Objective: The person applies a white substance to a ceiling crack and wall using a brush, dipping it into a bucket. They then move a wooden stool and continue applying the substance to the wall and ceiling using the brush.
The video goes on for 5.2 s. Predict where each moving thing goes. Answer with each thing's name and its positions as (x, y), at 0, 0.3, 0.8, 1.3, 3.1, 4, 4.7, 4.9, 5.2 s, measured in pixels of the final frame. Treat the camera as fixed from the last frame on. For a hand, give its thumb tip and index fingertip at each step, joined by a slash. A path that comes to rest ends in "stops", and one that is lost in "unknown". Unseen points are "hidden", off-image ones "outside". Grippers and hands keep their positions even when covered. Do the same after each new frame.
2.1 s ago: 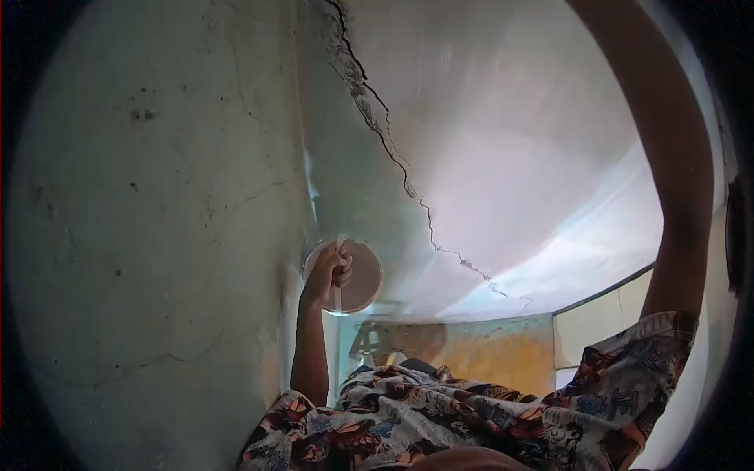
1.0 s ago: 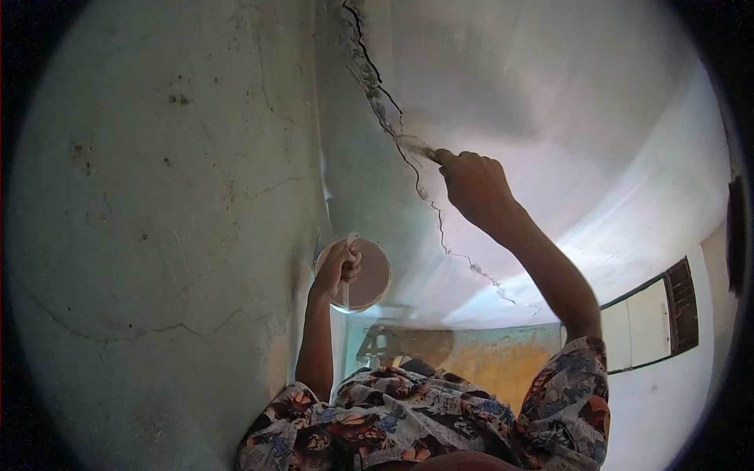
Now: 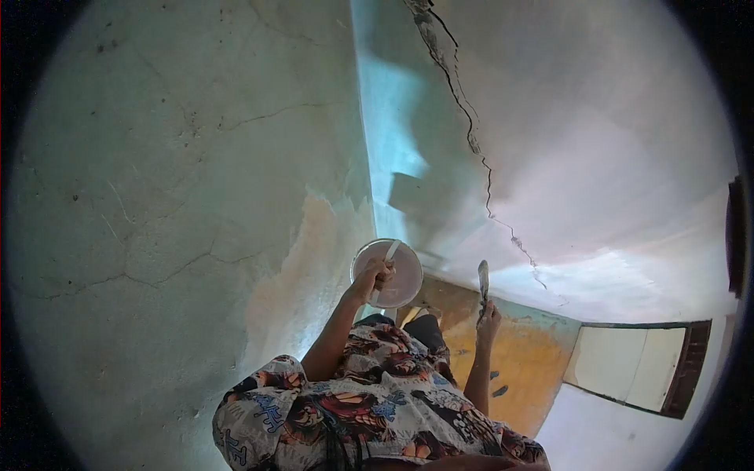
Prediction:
small paint bucket: (386, 273) (392, 275) (394, 277) (410, 326) (375, 335) hidden (389, 319) stops
paintbrush: (483, 288) (485, 286) (517, 217) hidden hidden hidden hidden (555, 64) (509, 219)
left hand: (387, 271)/(381, 271) (387, 272)/(382, 271) (392, 266)/(389, 263) (425, 306)/(417, 296) (392, 317)/(385, 297) unknown
right hand: (491, 302)/(481, 305) (492, 298)/(482, 302) (529, 250)/(528, 244) unknown

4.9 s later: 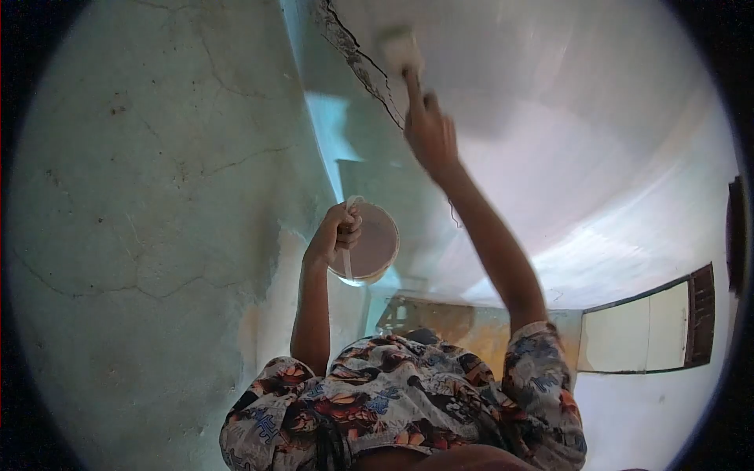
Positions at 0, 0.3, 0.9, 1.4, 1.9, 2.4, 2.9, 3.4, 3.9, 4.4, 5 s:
small paint bucket: (360, 243) (361, 240) (361, 236) (358, 241) (353, 238) (349, 261) (349, 254) (345, 254) (347, 250) (340, 249) (337, 257)
paintbrush: (408, 67) (429, 168) (397, 224) (369, 244) (374, 243) (386, 258) (376, 243) (378, 249) (380, 248) (385, 253) (382, 258)
left hand: (351, 215)/(347, 215) (354, 214)/(351, 216) (352, 214)/(349, 219) (359, 217)/(356, 217) (346, 223)/(351, 221) (347, 243)/(346, 246) (340, 246)/(338, 248) (341, 243)/(335, 245) (340, 244)/(335, 245) (335, 234)/(331, 237) (335, 236)/(327, 238)
right hand: (416, 109)/(410, 71) (434, 194)/(440, 169) (420, 226)/(416, 217) (359, 227)/(355, 220) (386, 239)/(387, 239) (410, 268)/(403, 258) (399, 252)/(388, 244) (399, 256)/(392, 248) (400, 257)/(392, 247) (411, 275)/(404, 263) (405, 281)/(397, 266)

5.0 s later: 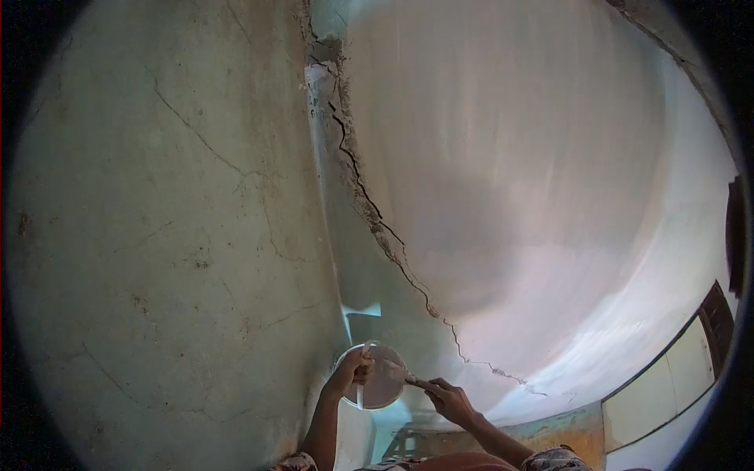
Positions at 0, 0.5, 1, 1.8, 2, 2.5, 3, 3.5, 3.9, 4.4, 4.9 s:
paintbrush: (409, 378) (416, 377) (458, 262) hidden hidden hidden (372, 44) (385, 157) (392, 234) (386, 181) (378, 121)
right hand: (431, 396)/(424, 384) (433, 390)/(427, 380) (487, 294)/(486, 297) outside outside outside (379, 71)/(379, 44) (378, 47)/(370, 20) (411, 260)/(400, 236) unknown

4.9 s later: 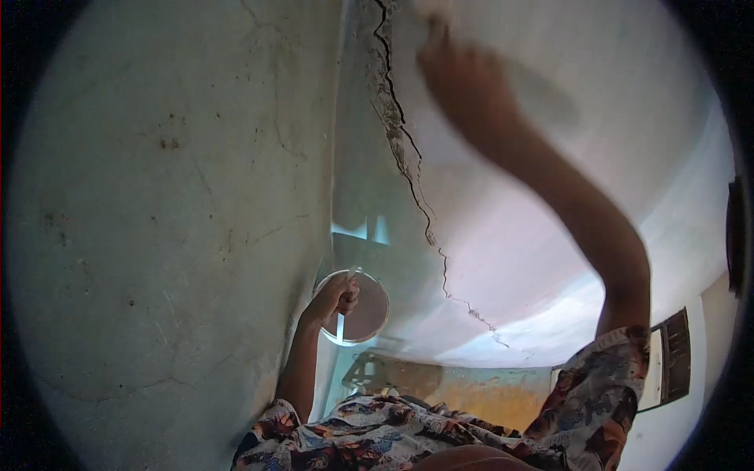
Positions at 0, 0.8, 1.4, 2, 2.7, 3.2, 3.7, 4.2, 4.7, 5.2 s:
small paint bucket: (352, 307) (359, 308) (363, 308) (374, 311) (379, 309) (368, 309) (353, 307) (351, 302) (356, 308) (372, 295)
paintbrush: (436, 20) (456, 160) (458, 230) (421, 293) (602, 132) (449, 320) (455, 107) (419, 314) (410, 317) (379, 303)

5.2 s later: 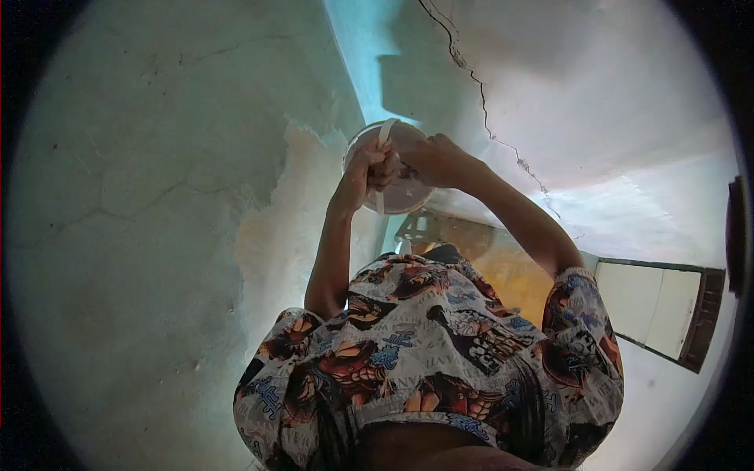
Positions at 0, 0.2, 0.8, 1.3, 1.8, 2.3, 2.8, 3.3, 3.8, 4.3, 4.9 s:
small paint bucket: (391, 167) (391, 165) (378, 166) (377, 167) (368, 162) stops
paintbrush: (409, 171) (410, 168) (416, 159) (423, 170) (416, 178) (415, 180) (417, 185) (415, 185) (419, 116) hidden outside
left hand: (382, 152)/(382, 155) (385, 146)/(391, 150) (380, 146)/(379, 152) (371, 148)/(373, 151) (366, 164)/(365, 160) (361, 160)/(359, 160) (359, 162)/(356, 160) (361, 159)/(357, 158) (356, 146)/(354, 150) (360, 142)/(355, 152) (366, 148)/(362, 154)
right hand: (413, 168)/(410, 159) (392, 164)/(388, 158) (433, 159)/(432, 151) (450, 181)/(451, 169) (444, 194)/(441, 180) (443, 201)/(440, 186) (448, 207)/(442, 190) (439, 206)/(437, 195) (434, 144)/(434, 139) outside outside

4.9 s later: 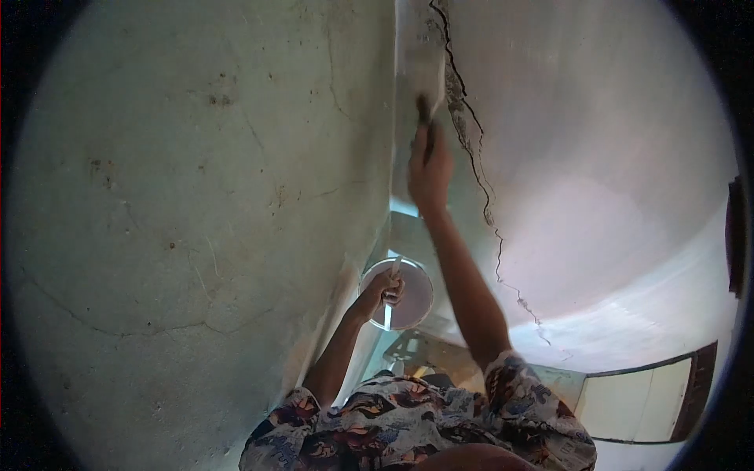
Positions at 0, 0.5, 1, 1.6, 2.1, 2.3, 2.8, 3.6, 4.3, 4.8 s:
small paint bucket: (396, 294) (395, 293) (395, 297) (393, 306) (394, 303) (394, 303) (392, 304) (385, 309) stops
paintbrush: (423, 100) (404, 162) (414, 107) (400, 232) (430, 91) (429, 102) (400, 180) (405, 258) (433, 131) (418, 203)
left hand: (397, 281)/(392, 285) (397, 279)/(395, 287) (398, 282)/(393, 287) (399, 288)/(392, 296) (398, 289)/(387, 294) (397, 287)/(389, 291) (396, 286)/(390, 289) (384, 309)/(380, 310) stops
right hand: (419, 128)/(419, 125) (402, 179)/(398, 187) (416, 132)/(406, 150) (399, 235)/(398, 250) (431, 120)/(426, 127) (421, 131)/(421, 135) (405, 195)/(400, 213) (403, 260)/(402, 260) (434, 155)/(436, 151) (412, 219)/(411, 221)

